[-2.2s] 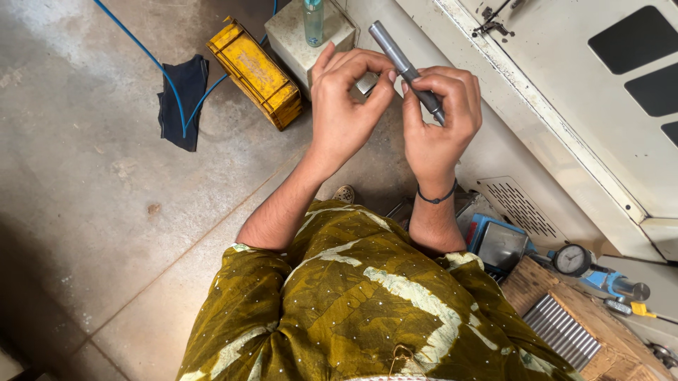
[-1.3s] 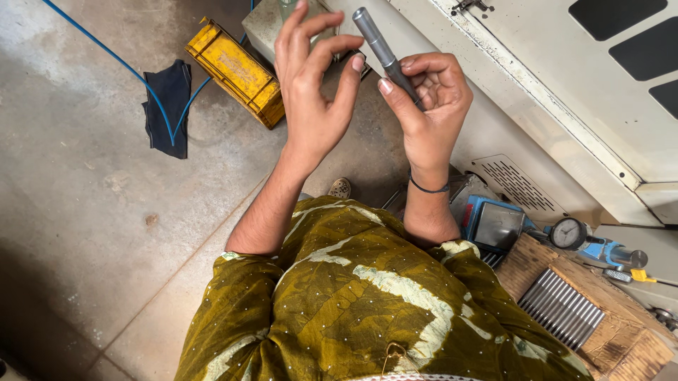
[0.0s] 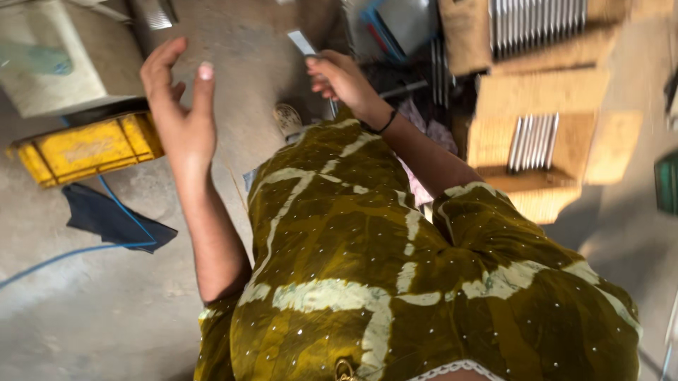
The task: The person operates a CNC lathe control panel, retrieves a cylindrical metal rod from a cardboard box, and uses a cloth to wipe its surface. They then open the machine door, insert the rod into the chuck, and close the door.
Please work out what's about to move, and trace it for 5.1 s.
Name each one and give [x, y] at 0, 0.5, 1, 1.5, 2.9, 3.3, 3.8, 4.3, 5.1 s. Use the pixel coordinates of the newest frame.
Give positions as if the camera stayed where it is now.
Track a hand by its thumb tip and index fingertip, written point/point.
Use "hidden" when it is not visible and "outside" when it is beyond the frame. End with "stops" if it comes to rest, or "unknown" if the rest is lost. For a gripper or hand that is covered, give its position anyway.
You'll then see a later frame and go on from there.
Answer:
machined steel rod: [316, 68] [394, 109] [401, 111] [382, 95] [362, 85] [393, 56] [312, 49] [341, 67] [402, 66]
silver snap gauge plate: hidden hidden hidden hidden hidden [371, 73] [296, 97] [299, 107] [282, 93]
dark snap gauge plate: hidden hidden hidden hidden hidden hidden [283, 60] [320, 85] hidden
left hand: [210, 68]/[184, 44] [268, 75]/[250, 45] [282, 78]/[266, 49] [295, 88]/[283, 58] [307, 97]/[295, 71] [307, 91]/[301, 63] [278, 76]/[278, 58] [276, 89]/[283, 86] [266, 84]/[285, 75]
right hand: [314, 63]/[314, 68] [389, 113]/[394, 96] [399, 114]/[403, 109] [371, 99]/[389, 93] [355, 88]/[370, 80] [380, 67]/[383, 75] [298, 69]/[316, 87] [325, 82]/[334, 98] [392, 73]/[404, 65]

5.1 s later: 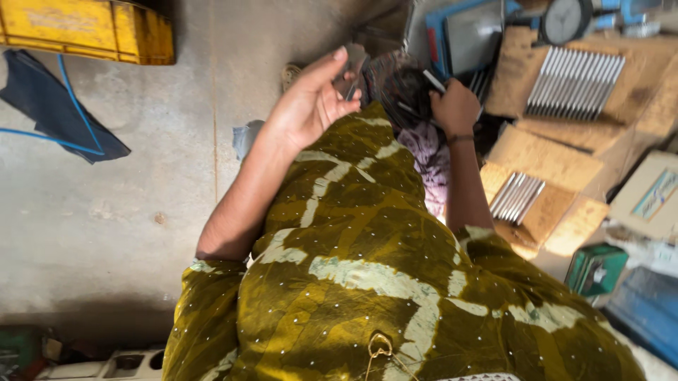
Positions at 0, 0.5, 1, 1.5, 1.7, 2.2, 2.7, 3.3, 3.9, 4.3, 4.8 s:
machined steel rod: [439, 86] [348, 79] [330, 76] [325, 82] [320, 81] [324, 94] [350, 53] [442, 96] [459, 117] [427, 104] [406, 87]
silver snap gauge plate: [349, 70] [329, 71] [331, 72] [326, 75] [324, 73] [326, 84] [324, 56] [422, 103] [445, 124] hidden hidden
left hand: [341, 55]/[356, 54] [313, 53]/[332, 54] [317, 55]/[328, 53] [318, 63]/[327, 47] [319, 61]/[328, 45] [326, 69]/[334, 57] [308, 57]/[304, 32] [344, 91]/[342, 52] [338, 77]/[333, 64] [327, 75]/[323, 64] [331, 71]/[325, 70]
right hand: [428, 88]/[441, 85] [348, 90]/[354, 64] [340, 82]/[340, 74] [335, 91]/[323, 71] [334, 92]/[324, 84] [322, 121]/[317, 117] [333, 69]/[333, 67] [428, 100]/[428, 110] [448, 120]/[461, 123] [416, 105]/[428, 109] [417, 79]/[413, 91]

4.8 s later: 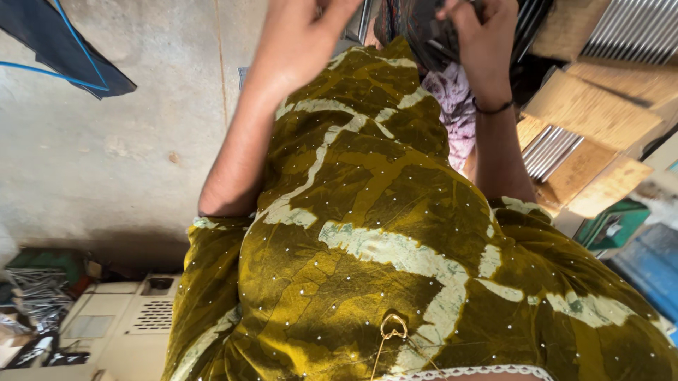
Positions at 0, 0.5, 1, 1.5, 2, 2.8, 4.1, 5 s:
machined steel rod: [442, 14] outside [332, 8] outside [357, 7] [362, 20] [458, 28] [431, 11]
dark snap gauge plate: [453, 8] outside outside outside outside [353, 3] hidden hidden
left hand: outside outside outside outside outside outside [355, 2]/outside outside
right hand: [456, 4]/[450, 20] outside [345, 19]/outside [347, 4]/outside [348, 23]/[363, 7] [357, 37]/[355, 23] [451, 17]/[447, 31] [441, 8]/outside

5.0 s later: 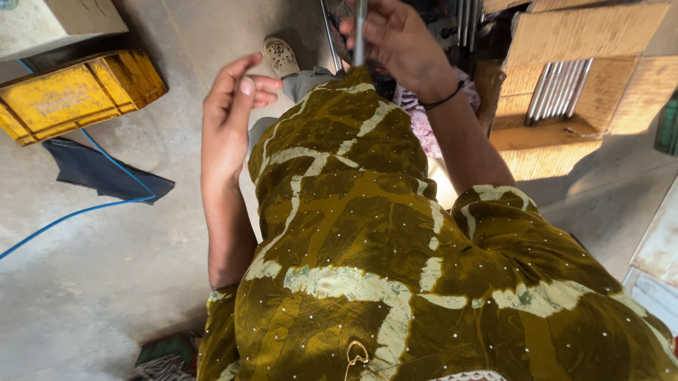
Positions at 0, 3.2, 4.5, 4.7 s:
machined steel rod: [360, 30] outside outside outside
left hand: [241, 76]/[247, 50] [335, 63]/[322, 39] [343, 55]/[334, 34] [344, 55]/[333, 35]
right hand: [368, 23]/[356, 5] outside outside outside

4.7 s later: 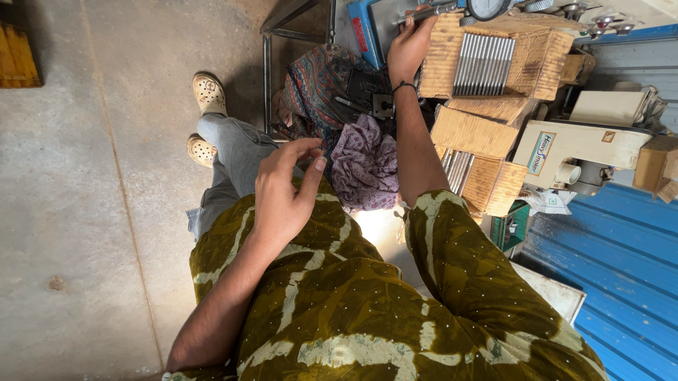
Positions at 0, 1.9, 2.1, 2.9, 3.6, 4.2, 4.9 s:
machined steel rod: [352, 105] [352, 105] [352, 105] [352, 105] [361, 98] [366, 93] hidden
left hand: [319, 162]/[314, 144] [244, 133]/[244, 123] [248, 137]/[249, 126] [259, 130]/[258, 118] [287, 109]/[294, 96] [289, 104]/[295, 93] outside

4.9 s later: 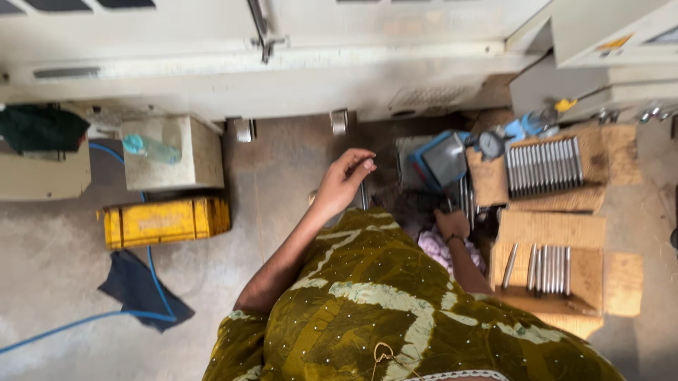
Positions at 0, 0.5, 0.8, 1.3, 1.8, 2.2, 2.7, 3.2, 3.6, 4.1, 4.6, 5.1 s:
machined steel rod: hidden hidden hidden [410, 183] [424, 170] [389, 219] [365, 230] [361, 228] [357, 232] [357, 225] [354, 228] [345, 236]
dark snap gauge plate: hidden hidden hidden [353, 178] [354, 183] [363, 193] [368, 198] [365, 201] [365, 203] [362, 202] stops
left hand: [369, 164]/[372, 158] [378, 163]/[379, 158] [405, 210]/[394, 167] [355, 182]/[348, 173] [331, 177]/[353, 171] [343, 189]/[363, 188] [349, 195]/[365, 194] [350, 197]/[368, 189] [346, 199]/[363, 200] [344, 200]/[358, 206] [343, 200]/[357, 201] [339, 201]/[358, 198]
right hand: [431, 206]/[448, 212] [451, 188]/[454, 203] [436, 190]/[437, 200] [407, 166]/[398, 175] [465, 179]/[453, 168] [405, 218]/[401, 209] [384, 227]/[382, 218] [381, 224]/[381, 230] [375, 227]/[372, 219] [380, 220]/[372, 226] [373, 219]/[368, 221] [360, 227]/[361, 220]

